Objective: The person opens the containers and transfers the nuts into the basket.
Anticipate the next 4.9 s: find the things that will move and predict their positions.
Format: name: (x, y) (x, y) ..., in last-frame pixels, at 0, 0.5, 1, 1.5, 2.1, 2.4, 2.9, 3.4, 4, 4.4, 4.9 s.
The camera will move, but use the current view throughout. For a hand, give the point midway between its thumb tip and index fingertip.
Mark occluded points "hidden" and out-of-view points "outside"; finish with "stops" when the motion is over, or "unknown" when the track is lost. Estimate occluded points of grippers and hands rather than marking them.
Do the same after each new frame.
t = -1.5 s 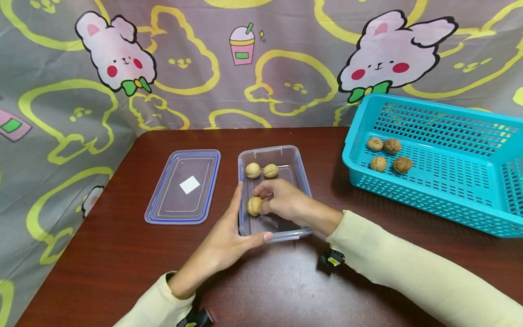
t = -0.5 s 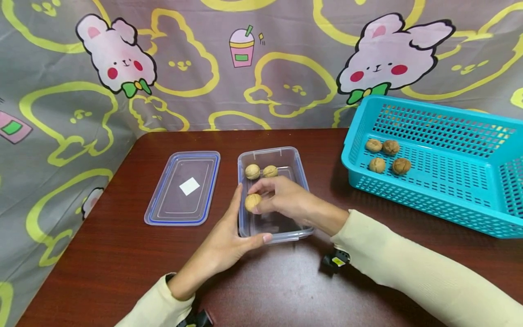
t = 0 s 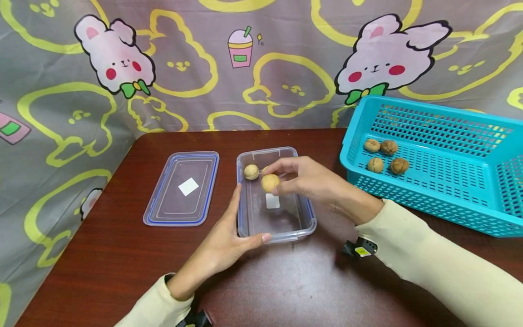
light brown walnut: (270, 183) (321, 144) (387, 112) (418, 120) (417, 147) (416, 153) (414, 157) stops
right hand: (266, 183) (316, 144) (386, 110) (416, 118) (416, 144) (412, 152) (411, 156) (410, 158) (418, 138) (398, 112) (341, 113)

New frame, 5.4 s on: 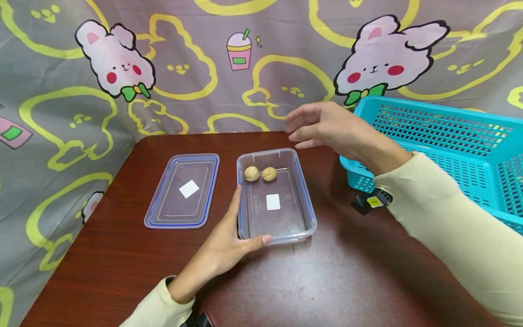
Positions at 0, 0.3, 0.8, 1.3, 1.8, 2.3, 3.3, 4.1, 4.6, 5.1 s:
light brown walnut: (252, 174) (252, 174) (252, 174) (251, 173) (251, 177) (251, 180) (263, 147) (387, 108) (427, 129) (437, 146)
right hand: (285, 129) (262, 139) (247, 158) (252, 167) (251, 176) (250, 177) (260, 144) (387, 101) (427, 125) (437, 142)

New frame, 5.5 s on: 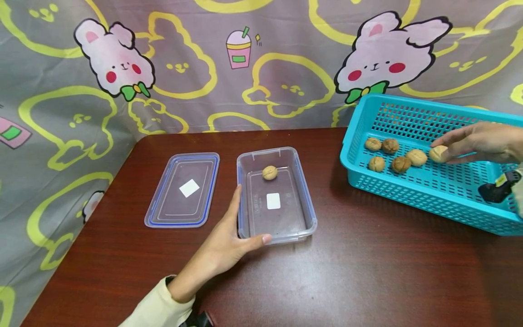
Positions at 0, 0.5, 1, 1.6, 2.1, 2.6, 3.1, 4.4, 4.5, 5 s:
light brown walnut: (270, 173) (270, 173) (270, 173) (270, 173) (270, 173) (270, 173) (268, 172) (259, 179) stops
right hand: (434, 153) (436, 159) (436, 129) (360, 117) (298, 136) (269, 156) (264, 168) (256, 177) stops

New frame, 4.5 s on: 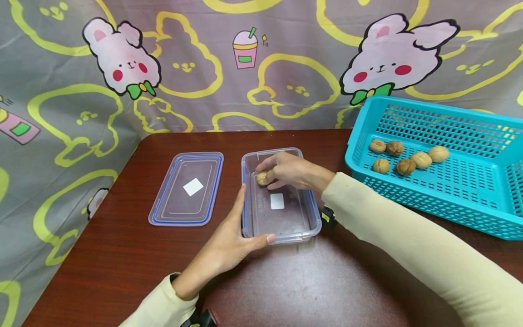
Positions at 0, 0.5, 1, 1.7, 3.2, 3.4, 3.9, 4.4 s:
light brown walnut: (263, 179) (263, 180) (260, 174) (265, 166) (432, 116) (434, 126) (434, 163) hidden
right hand: (260, 177) (260, 178) (257, 175) (263, 166) (433, 109) (434, 123) (434, 158) unknown

